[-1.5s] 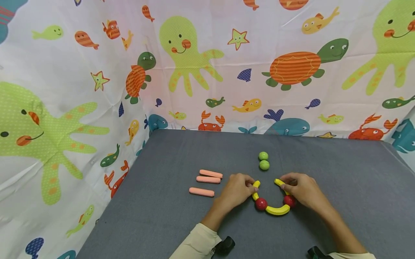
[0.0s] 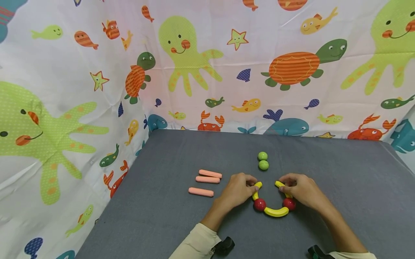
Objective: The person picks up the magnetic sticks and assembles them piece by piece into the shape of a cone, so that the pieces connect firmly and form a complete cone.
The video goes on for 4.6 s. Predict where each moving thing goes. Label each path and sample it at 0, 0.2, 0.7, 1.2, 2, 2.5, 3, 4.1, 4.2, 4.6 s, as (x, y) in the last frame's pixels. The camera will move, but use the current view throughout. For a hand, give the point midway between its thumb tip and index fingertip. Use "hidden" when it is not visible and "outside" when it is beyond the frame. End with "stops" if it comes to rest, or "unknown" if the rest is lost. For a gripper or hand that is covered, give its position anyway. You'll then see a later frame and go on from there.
green magnetic ball: (263, 165) (263, 165) (263, 165) (264, 165) (264, 169) (262, 170) (261, 169) (262, 175) (263, 175) (265, 178)
left hand: (259, 184) (259, 182) (261, 166) (266, 161) (268, 167) (266, 168) (265, 167) (265, 174) (266, 175) (269, 177)

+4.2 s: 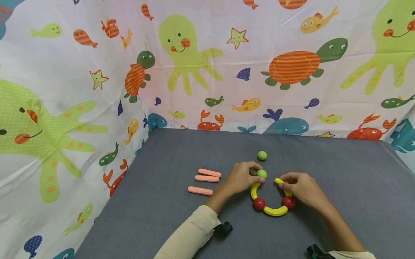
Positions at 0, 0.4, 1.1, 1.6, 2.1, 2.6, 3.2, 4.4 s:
left hand: (265, 175) (269, 176) (271, 178) (267, 179) (262, 180) (259, 182) (261, 180) (249, 179)

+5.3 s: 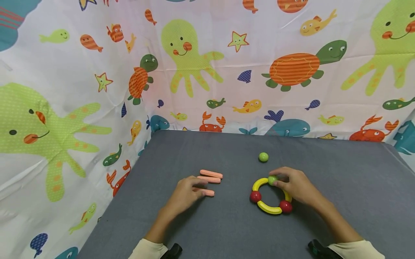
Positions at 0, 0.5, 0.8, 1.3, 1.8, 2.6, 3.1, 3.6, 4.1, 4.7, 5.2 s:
yellow curved magnetic stick: (258, 183) (270, 179) (279, 178) (282, 180) stops
yellow curved magnetic stick: (268, 209) (265, 203) (262, 194) (259, 189) (259, 180) stops
yellow curved magnetic stick: (287, 194) (293, 199) (291, 202) (285, 205) (275, 203) (270, 201) stops
red magnetic ball: (255, 196) (259, 187) (264, 179) (267, 178) (271, 174) stops
red magnetic ball: (286, 207) (282, 210) (275, 205) (268, 203) (260, 195) (256, 192) stops
green magnetic ball: (272, 181) (284, 184) (292, 187) (292, 192) (289, 195) (286, 196) stops
pink straight magnetic stick: (204, 192) (206, 192) (208, 185) (217, 174) (233, 170) (256, 163) (265, 162) (272, 163) stops
left hand: (210, 185) (207, 190) (213, 183) (220, 177) (235, 174) (258, 168) (267, 167) (274, 166) (275, 167) (271, 168) (254, 170)
right hand: (271, 179) (280, 183) (287, 186) (290, 191) (286, 193) (283, 195) stops

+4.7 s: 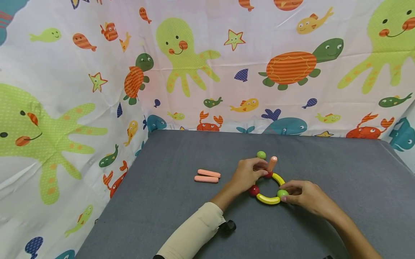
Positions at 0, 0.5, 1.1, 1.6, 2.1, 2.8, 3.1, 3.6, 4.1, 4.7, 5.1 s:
yellow curved magnetic stick: (268, 200) (268, 200) (268, 200) (273, 199) (267, 199) (257, 196) (253, 193) stops
red magnetic ball: (254, 191) (254, 191) (254, 191) (258, 190) (255, 188) (250, 182) (248, 179) stops
green magnetic ball: (283, 194) (282, 195) (282, 195) (287, 193) (284, 197) (274, 200) (269, 199) stops
pink straight magnetic stick: (206, 179) (206, 179) (207, 180) (207, 180) (206, 183) (211, 174) (218, 169) (232, 166) (244, 166) (251, 167) (252, 166)
left hand: (269, 167) (252, 169) (221, 174) (207, 177) (207, 183) (213, 176) (220, 172) (234, 170) (247, 170) (253, 170) (254, 170)
right hand: (279, 193) (279, 193) (280, 193) (284, 192) (283, 195) (276, 198) (272, 198) stops

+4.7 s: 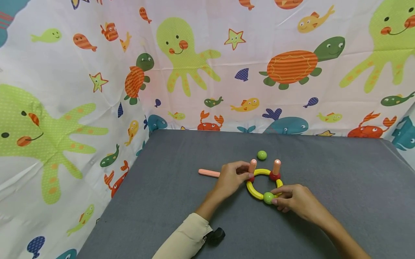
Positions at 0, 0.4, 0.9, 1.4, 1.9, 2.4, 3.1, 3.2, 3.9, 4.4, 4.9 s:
yellow curved magnetic stick: (280, 185) (280, 185) (280, 185) (280, 190) (279, 192) (277, 199) (268, 202) (266, 201) (250, 195) (249, 193) (248, 192)
yellow curved magnetic stick: (261, 172) (261, 172) (261, 172) (262, 172) (262, 172) (268, 175) (272, 178) (271, 178) (273, 181) stops
yellow curved magnetic stick: (254, 192) (254, 192) (254, 192) (254, 192) (252, 193) (250, 190) (248, 186) (248, 185) (253, 176) (257, 169) (254, 170)
red magnetic ball: (274, 176) (274, 176) (274, 176) (274, 176) (274, 177) (279, 184) (279, 192) (278, 193) (267, 197) (264, 197) (264, 197)
red magnetic ball: (250, 178) (250, 178) (250, 177) (250, 177) (249, 176) (253, 175) (258, 173) (259, 173) (264, 172) (268, 173) (269, 173)
green magnetic ball: (268, 198) (269, 198) (269, 199) (268, 199) (267, 199) (262, 201) (253, 196) (251, 193) hidden hidden (243, 178)
pink straight magnetic stick: (276, 168) (276, 168) (276, 168) (276, 168) (276, 169) (280, 175) (280, 181) (278, 181) (267, 183) stops
pink straight magnetic stick: (252, 167) (253, 166) (252, 167) (253, 168) (252, 168) (256, 167) (260, 164) (261, 164) (266, 162) stops
left hand: (254, 170) (254, 170) (253, 175) (253, 175) (253, 175) (256, 175) (261, 171) (262, 171) (267, 170) (268, 170) (252, 164)
right hand: (271, 198) (271, 198) (280, 182) (274, 175) (274, 176) (278, 182) (278, 190) (277, 190) (268, 195) stops

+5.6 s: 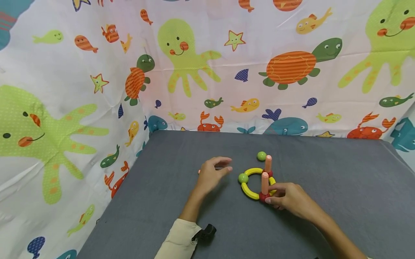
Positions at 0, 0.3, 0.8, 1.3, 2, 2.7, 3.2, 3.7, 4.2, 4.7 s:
pink straight magnetic stick: (209, 174) (209, 174) (210, 173) (211, 174) (219, 166) (235, 164) (241, 165) stops
left hand: (233, 164) (222, 164) (209, 167) (212, 172) (219, 167) (237, 169) (244, 169) (246, 171) (246, 172) (248, 169)
right hand: (265, 196) (265, 196) (264, 196) (265, 196) (265, 196) (264, 196) (264, 196) (263, 196) (268, 188) (268, 161)

